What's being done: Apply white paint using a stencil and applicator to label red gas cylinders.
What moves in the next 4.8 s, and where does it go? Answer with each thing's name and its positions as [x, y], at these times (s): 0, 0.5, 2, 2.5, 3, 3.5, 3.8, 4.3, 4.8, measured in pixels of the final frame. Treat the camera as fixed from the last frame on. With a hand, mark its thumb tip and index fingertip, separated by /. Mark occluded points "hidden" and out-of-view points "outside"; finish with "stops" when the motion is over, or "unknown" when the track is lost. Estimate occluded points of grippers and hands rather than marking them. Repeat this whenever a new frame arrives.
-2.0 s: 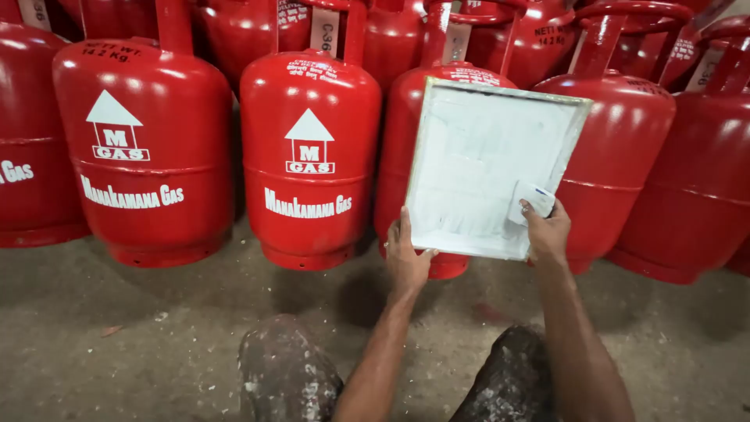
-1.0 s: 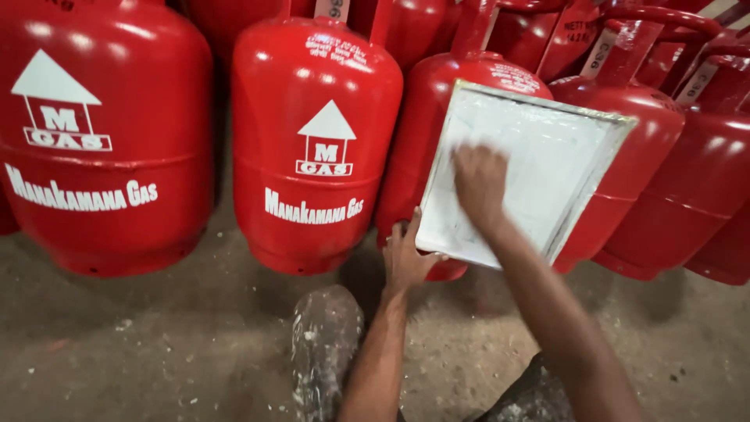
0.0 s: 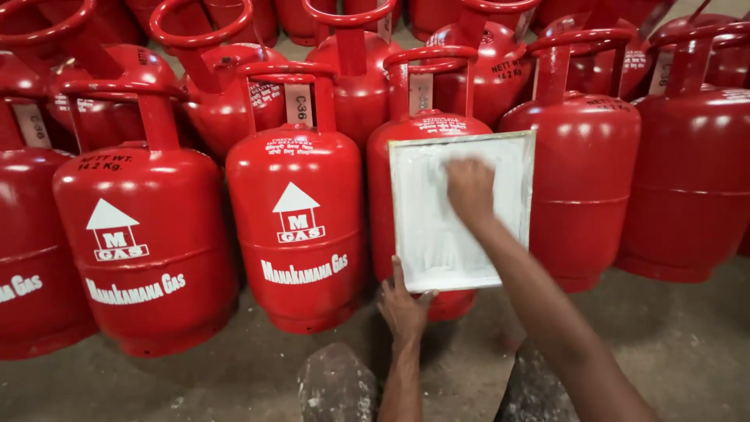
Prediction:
white rectangular stencil screen frame: [463, 212] [470, 196] [444, 165] [442, 172] [649, 223] outside outside outside outside
small white paint applicator card: [459, 165] [487, 135] [460, 135] [477, 214] [683, 287] outside outside outside outside
left hand: [437, 293]/[392, 257] [446, 274]/[402, 242] [442, 239]/[409, 219] [444, 248]/[408, 227] [599, 298]/[565, 278] outside outside outside outside
right hand: [452, 176]/[447, 169] [482, 156]/[477, 153] [464, 152]/[459, 136] [476, 220]/[475, 207] [642, 323]/[637, 312] outside outside outside outside

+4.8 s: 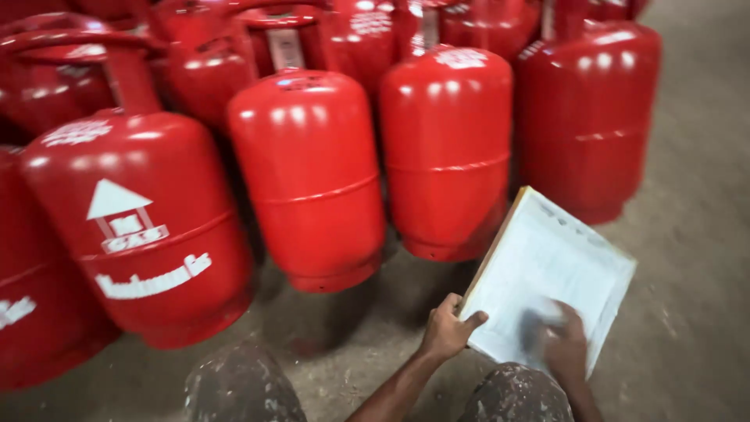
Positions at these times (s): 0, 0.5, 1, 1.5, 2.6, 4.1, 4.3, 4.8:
white rectangular stencil screen frame: [548, 281] [515, 150] [466, 132] [470, 138] [468, 164] [421, 153] [423, 151] [421, 142]
small white paint applicator card: [546, 314] [556, 195] [513, 148] [515, 156] [436, 179] [445, 109] [448, 148] [450, 113]
left hand: [490, 315]/[468, 308] [469, 247]/[422, 202] [443, 223]/[397, 192] [440, 227]/[394, 193] [435, 250]/[392, 213] [417, 233]/[370, 208] [416, 230]/[369, 205] [418, 222]/[374, 200]
right hand: [547, 321]/[558, 299] [562, 198]/[561, 185] [507, 151]/[513, 139] [505, 166]/[516, 144] [434, 192]/[425, 181] [443, 124]/[441, 122] [446, 159]/[444, 159] [448, 132]/[448, 117]

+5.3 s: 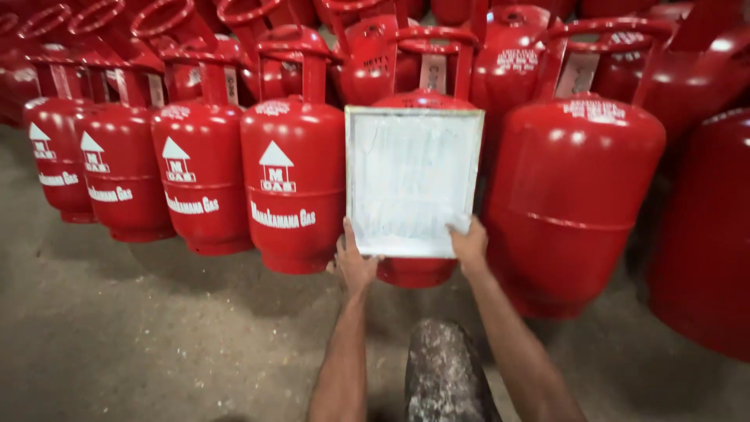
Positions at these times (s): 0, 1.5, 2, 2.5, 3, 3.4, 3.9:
white rectangular stencil screen frame: [412, 182] outside outside outside [707, 343] [569, 240] [556, 231]
small white paint applicator card: [459, 225] outside outside outside outside [621, 288] [608, 276]
left hand: [382, 254]/[343, 218] outside outside outside [556, 404]/[536, 322] [481, 306]/[456, 253] [475, 292]/[451, 240]
right hand: [451, 229]/[458, 217] outside outside outside outside [610, 288]/[628, 279] [596, 274]/[615, 265]

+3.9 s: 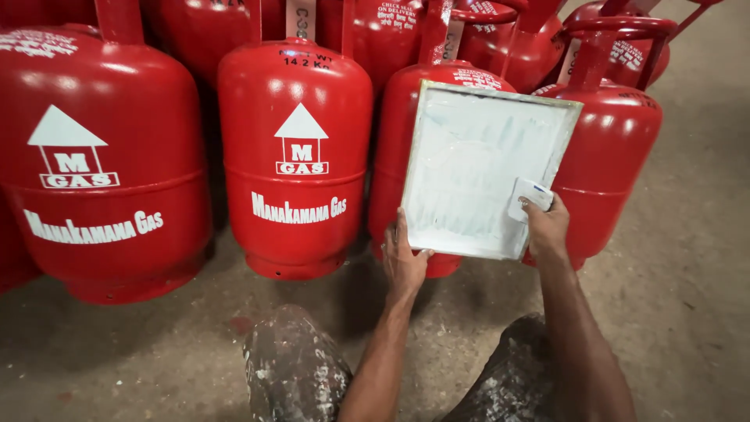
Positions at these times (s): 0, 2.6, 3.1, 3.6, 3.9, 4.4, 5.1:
white rectangular stencil screen frame: [485, 171] hidden [630, 268] [576, 222] [490, 188] [466, 181] [476, 207]
small white paint applicator card: [530, 199] hidden [673, 325] [614, 268] [539, 208] [516, 198] [426, 151]
left hand: [432, 251]/[398, 207] [444, 223]/[405, 178] [551, 321]/[521, 251] [486, 295]/[475, 244] [436, 275]/[398, 234] [413, 271]/[373, 226] [413, 289]/[381, 237]

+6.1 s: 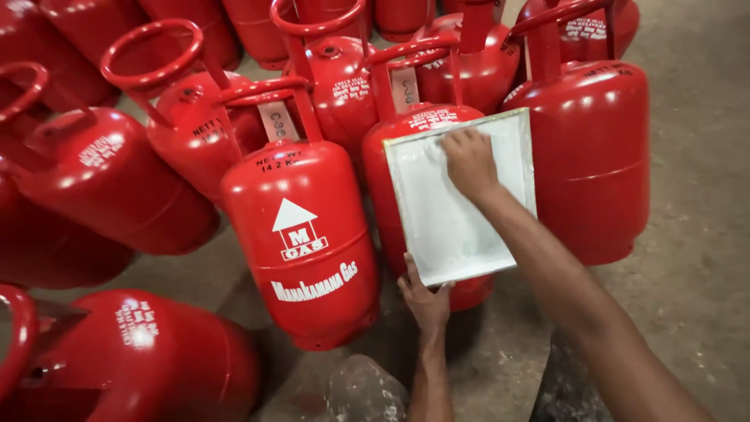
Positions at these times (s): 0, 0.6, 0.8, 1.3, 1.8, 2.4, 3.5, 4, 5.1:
white rectangular stencil screen frame: [462, 197] [463, 184] [468, 178] [477, 161] [472, 153] [450, 161] outside outside outside
small white paint applicator card: [443, 145] [467, 199] [482, 198] [496, 160] [498, 175] [493, 205] hidden outside outside
left hand: [453, 282]/[404, 252] [455, 268]/[405, 244] [462, 260]/[414, 237] [476, 246]/[430, 227] [477, 238]/[435, 221] [461, 244]/[420, 228] outside outside/[738, 353] outside/[691, 321]
right hand: [451, 153]/[442, 147] [471, 209]/[466, 201] [485, 205]/[479, 200] [499, 172]/[494, 171] [503, 189]/[493, 178] [493, 211]/[490, 196] unknown

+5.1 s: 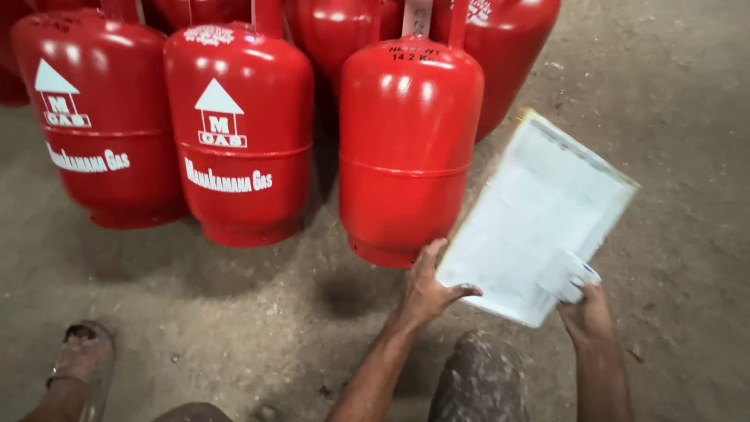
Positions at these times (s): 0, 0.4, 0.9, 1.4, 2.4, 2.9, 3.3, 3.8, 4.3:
white rectangular stencil screen frame: [539, 220] [554, 182] [491, 129] [482, 117] [463, 141] [444, 133] [440, 129] [436, 138] [427, 128]
small white paint applicator card: [568, 275] [584, 239] [540, 165] [517, 163] [418, 184] [431, 160] [439, 193] [446, 193] [436, 189]
left hand: [480, 292]/[442, 239] [470, 257]/[444, 199] [440, 210]/[402, 166] [429, 201]/[394, 154] [414, 207]/[388, 170] [412, 210]/[376, 174] [414, 210]/[373, 171] [410, 211]/[372, 173] [403, 202]/[365, 165]
right hand: [576, 279]/[571, 259] [581, 242]/[590, 228] [530, 166]/[542, 155] [505, 169]/[515, 152] [424, 181]/[419, 171] [433, 171]/[422, 160] [446, 187]/[440, 181] [452, 191]/[444, 182] [446, 188]/[436, 177]

